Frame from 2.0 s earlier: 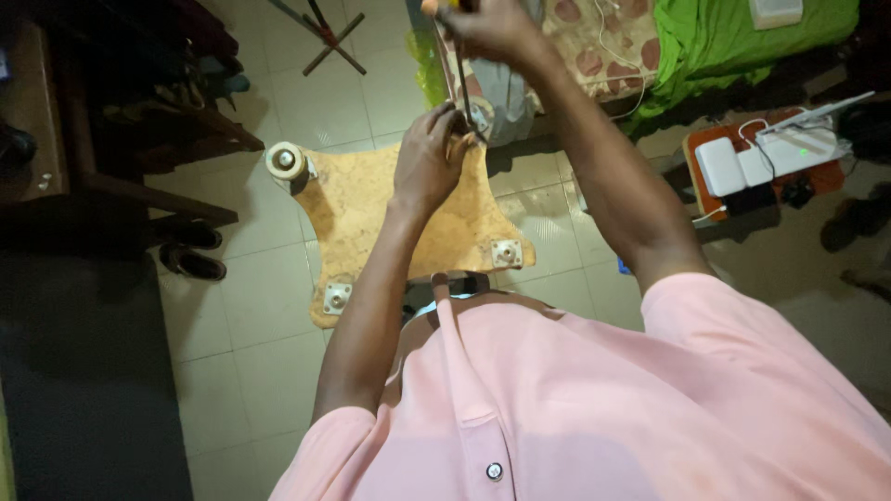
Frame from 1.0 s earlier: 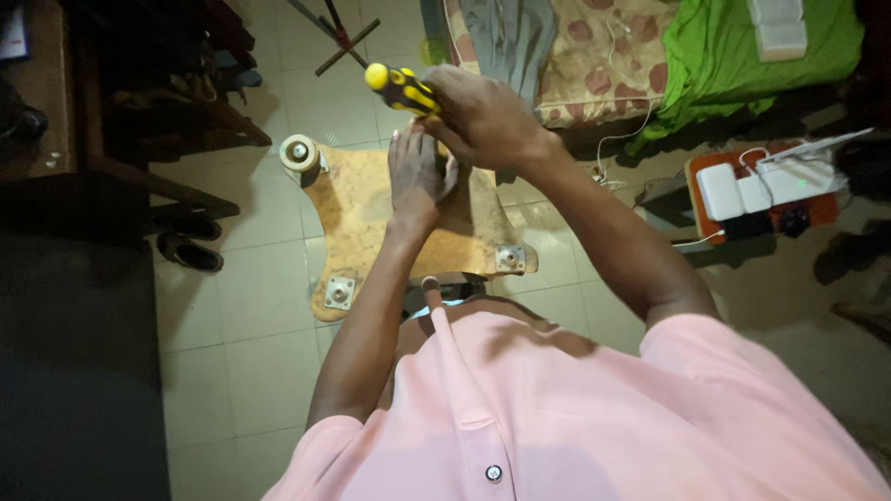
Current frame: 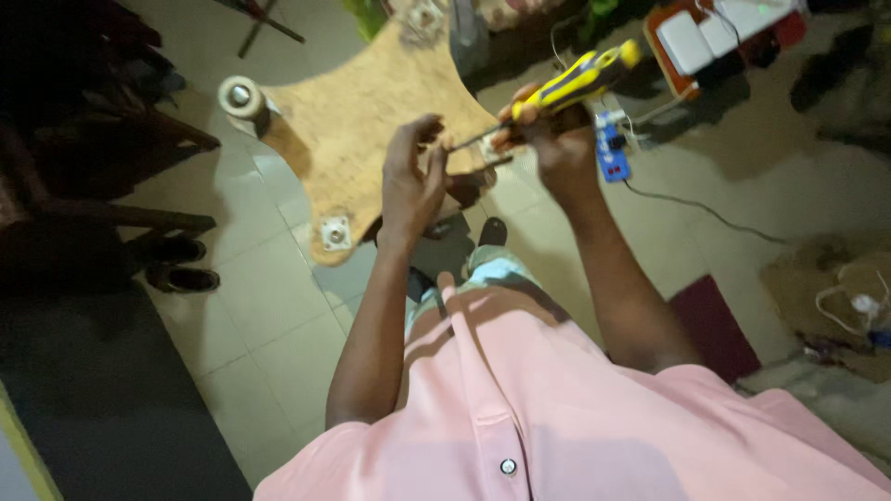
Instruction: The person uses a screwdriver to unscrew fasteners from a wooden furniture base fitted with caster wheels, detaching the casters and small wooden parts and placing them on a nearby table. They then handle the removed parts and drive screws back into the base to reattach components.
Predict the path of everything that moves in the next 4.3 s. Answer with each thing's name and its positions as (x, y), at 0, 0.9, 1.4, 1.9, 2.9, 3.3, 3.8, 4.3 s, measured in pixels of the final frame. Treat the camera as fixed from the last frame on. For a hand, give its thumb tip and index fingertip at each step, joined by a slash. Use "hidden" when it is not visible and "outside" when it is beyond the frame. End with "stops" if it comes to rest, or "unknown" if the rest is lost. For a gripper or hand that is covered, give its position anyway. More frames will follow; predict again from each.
yellow and black screwdriver: (536, 104) (578, 82) (570, 119) (574, 157) (509, 42) (485, 21) (496, 12) (597, 53)
left hand: (445, 145)/(439, 124) (513, 155)/(501, 127) (516, 145)/(503, 119) (512, 147)/(497, 124) (498, 155)/(485, 127) stops
right hand: (521, 111)/(518, 100) (564, 98)/(569, 76) (563, 132)/(562, 105) (556, 166)/(566, 142) (499, 46)/(504, 22) (469, 19)/(471, 19) (480, 9)/(484, 7) (581, 58)/(577, 55)

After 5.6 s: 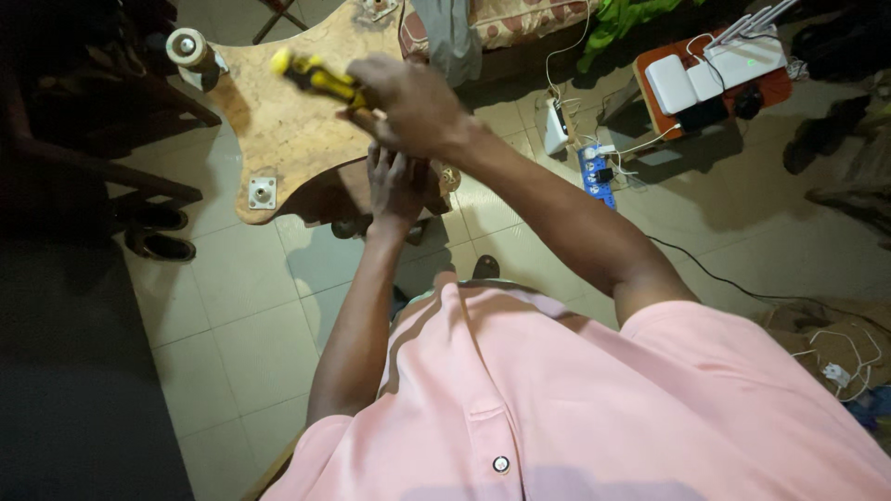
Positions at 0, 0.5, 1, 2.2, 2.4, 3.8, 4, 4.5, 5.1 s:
yellow and black screwdriver: (355, 95) (352, 87) (312, 80) (60, 96) (53, 108) (152, 158) (161, 165) (160, 173) (159, 29)
left hand: (424, 163)/(419, 139) (422, 160)/(419, 137) (387, 154)/(373, 127) (143, 181)/(111, 149) (142, 180)/(112, 146) (216, 147)/(205, 113) (214, 145)/(201, 112) stops
right hand: (337, 116)/(352, 89) (338, 110)/(358, 84) (296, 108)/(312, 70) (37, 106)/(47, 88) (33, 118)/(38, 96) (154, 174)/(132, 140) (157, 175)/(138, 143) (172, 188)/(135, 150) (126, 34)/(174, 42)

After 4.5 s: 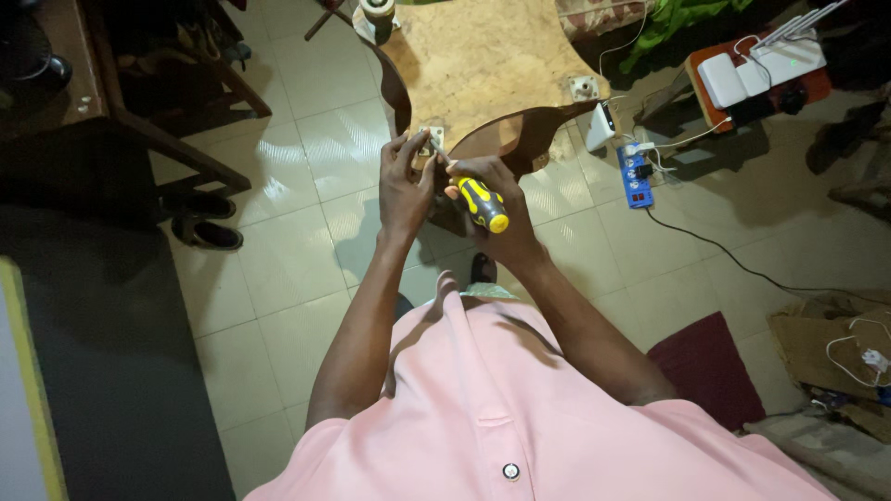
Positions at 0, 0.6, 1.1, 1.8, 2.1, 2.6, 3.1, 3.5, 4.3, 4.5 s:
yellow and black screwdriver: (466, 186) (427, 55) (407, 35) (431, 42) (488, 60) (509, 82) (487, 85) (387, 125) (370, 132) (372, 134)
right hand: (466, 199)/(456, 167) (408, 65)/(429, 66) (395, 47)/(408, 48) (416, 53)/(429, 54) (473, 61)/(474, 64) (493, 85)/(492, 81) (470, 92)/(476, 80) (369, 144)/(371, 116) (357, 151)/(365, 123) (358, 155)/(363, 126)

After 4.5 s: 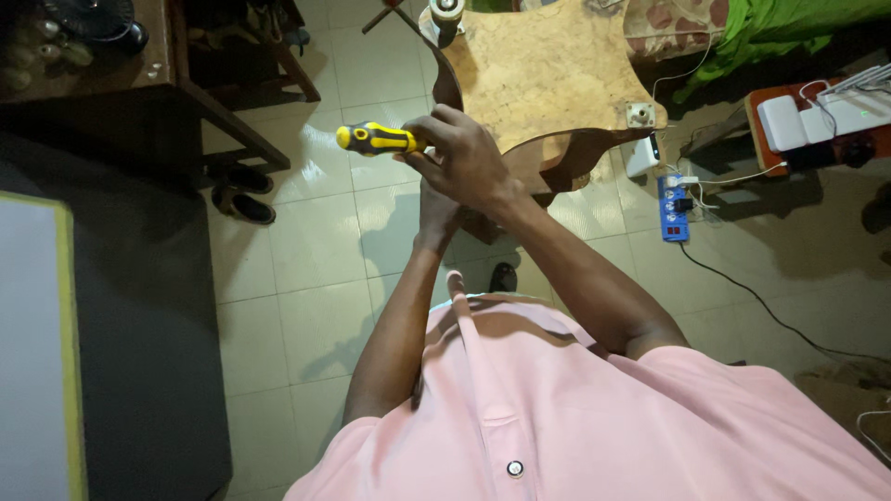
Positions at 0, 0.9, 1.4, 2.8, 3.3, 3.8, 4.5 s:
yellow and black screwdriver: (412, 142) (520, 62) (508, 77) (553, 124) (553, 124) (553, 124) hidden
left hand: (481, 172)/(459, 142) (501, 142)/(482, 109) (522, 142)/(496, 108) (381, 243)/(364, 229) (292, 289)/(282, 279) (222, 270)/(216, 261) (107, 169)/(96, 158)
right hand: (397, 160)/(405, 134) (513, 101)/(498, 63) (504, 111)/(479, 81) (410, 234)/(392, 203) (298, 294)/(279, 269) (247, 274)/(238, 256) (171, 238)/(165, 218)

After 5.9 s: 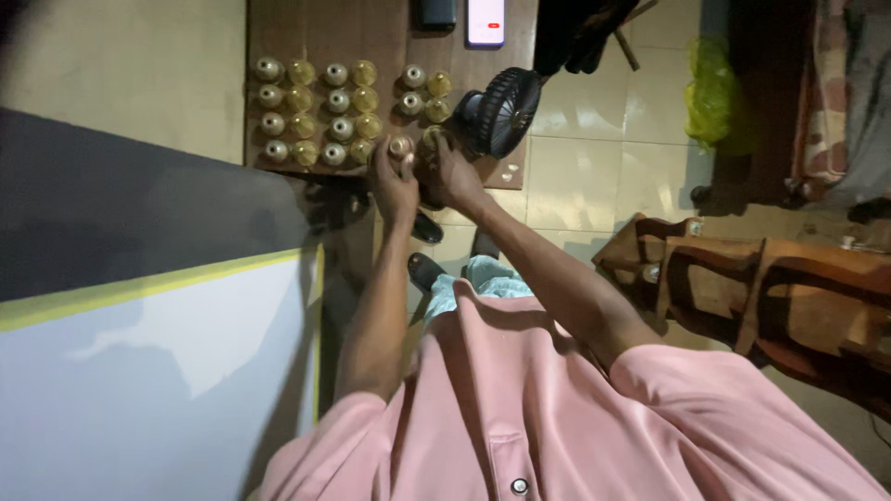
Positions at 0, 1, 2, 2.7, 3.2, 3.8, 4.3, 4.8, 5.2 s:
metallic cone-shaped furniture foot: (400, 146) (424, 215) (703, 372) outside outside outside outside stops
translucent yellowish plastic cone: (433, 139) (458, 177) (829, 448) outside outside outside outside outside outside
left hand: (410, 156)/(388, 138) (431, 221)/(405, 202) (671, 369)/(684, 337) (862, 412)/outside outside outside outside outside outside
right hand: (429, 177)/(441, 145) (456, 186)/(458, 152) (728, 389)/(752, 382) (846, 483)/(872, 484) outside outside outside outside outside

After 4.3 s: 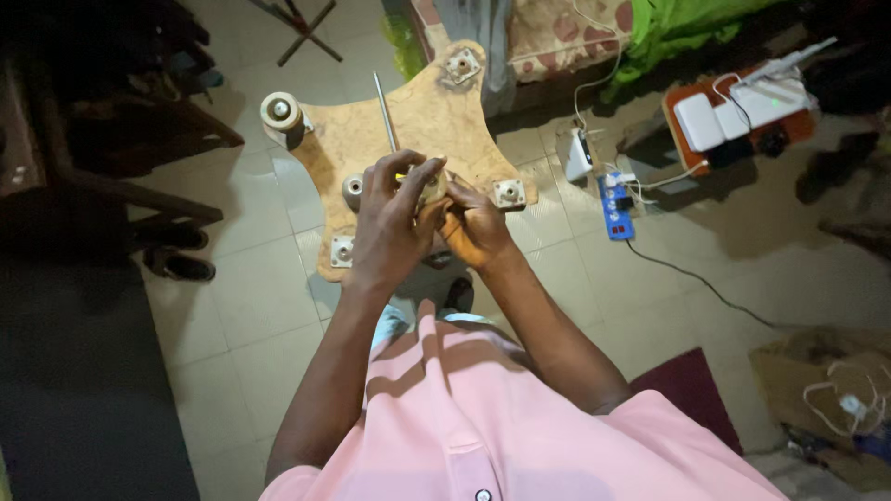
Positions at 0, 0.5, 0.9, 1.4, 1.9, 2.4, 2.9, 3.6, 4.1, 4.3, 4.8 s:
metallic cone-shaped furniture foot: (355, 189) (355, 189) (355, 189) (355, 189) (355, 189) (362, 150) (366, 162) (332, 194) (326, 195) (322, 192) (333, 195)
translucent yellowish plastic cone: (433, 186) (385, 174) (360, 170) (333, 167) (371, 172) (436, 160) (407, 165) (321, 188) (326, 188) (317, 184) (329, 186)
left hand: (439, 209)/(439, 161) (406, 191)/(378, 144) (377, 188)/(331, 145) (341, 180)/(316, 156) (381, 197)/(354, 159) (379, 179)/(362, 112) (347, 157)/(358, 143) (304, 194)/(332, 186) (293, 191)/(321, 176) (287, 190)/(317, 180) (299, 193)/(325, 186)
right hand: (450, 176)/(427, 164) (443, 162)/(429, 161) (406, 158)/(389, 169) (372, 169)/(345, 166) (407, 168)/(378, 166) (466, 149)/(433, 154) (430, 146)/(427, 162) (305, 170)/(329, 164) (339, 177)/(346, 169) (370, 154)/(366, 144) (365, 158)/(367, 161)

